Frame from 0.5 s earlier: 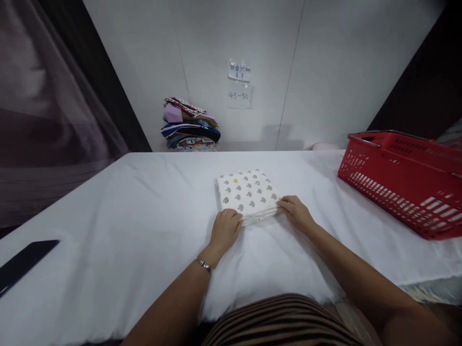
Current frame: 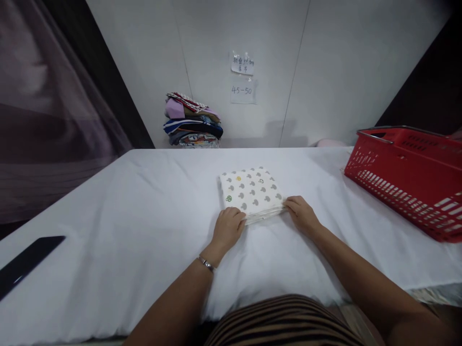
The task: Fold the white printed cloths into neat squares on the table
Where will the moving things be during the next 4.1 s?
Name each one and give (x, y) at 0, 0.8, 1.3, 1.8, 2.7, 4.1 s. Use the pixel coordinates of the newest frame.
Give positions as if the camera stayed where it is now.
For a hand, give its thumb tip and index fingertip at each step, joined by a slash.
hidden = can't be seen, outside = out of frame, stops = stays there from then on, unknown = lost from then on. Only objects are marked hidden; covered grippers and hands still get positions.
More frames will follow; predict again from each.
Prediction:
left hand: (243, 220)/(246, 218) (264, 212)/(263, 212) (265, 211)/(263, 212) (263, 211)/(263, 211) (265, 215)/(264, 218) (229, 192)/(221, 188)
right hand: (287, 206)/(281, 204) (278, 207)/(274, 206) (279, 205)/(273, 207) (275, 209)/(271, 208) (277, 211)/(272, 211) (265, 186)/(270, 178)

